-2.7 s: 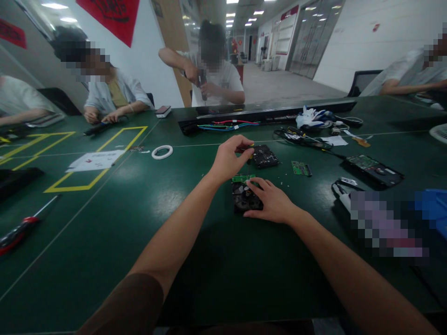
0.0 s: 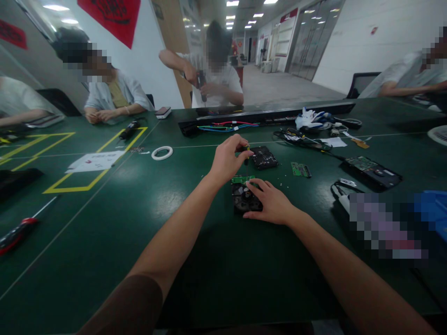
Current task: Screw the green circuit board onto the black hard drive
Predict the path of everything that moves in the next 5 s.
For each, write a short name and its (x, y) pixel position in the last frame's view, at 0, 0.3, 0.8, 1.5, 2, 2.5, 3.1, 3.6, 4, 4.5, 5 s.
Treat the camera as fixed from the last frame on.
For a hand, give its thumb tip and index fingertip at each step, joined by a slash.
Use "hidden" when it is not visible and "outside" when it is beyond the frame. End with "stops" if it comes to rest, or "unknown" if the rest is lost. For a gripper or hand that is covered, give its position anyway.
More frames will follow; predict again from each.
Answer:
left hand: (251, 152)/(248, 147) (247, 151)/(247, 146) (248, 152)/(249, 146) (246, 153)/(249, 146) (250, 153)/(249, 146) (247, 152)/(248, 144) (247, 152)/(248, 146) (251, 152)/(248, 147) (253, 153)/(249, 146) (248, 153)/(253, 143) (247, 152)/(256, 141)

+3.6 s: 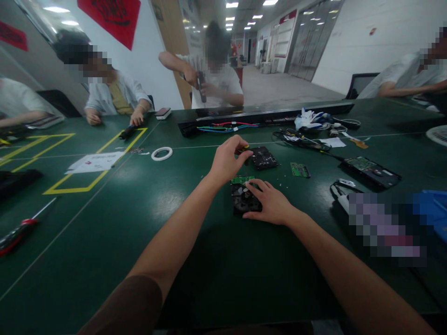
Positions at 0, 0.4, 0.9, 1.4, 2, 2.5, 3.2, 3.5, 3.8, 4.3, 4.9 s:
left hand: (250, 153)/(247, 147) (252, 153)/(248, 147) (247, 153)/(252, 144) (246, 153)/(255, 142) (249, 153)/(254, 141) (251, 154)/(252, 146) stops

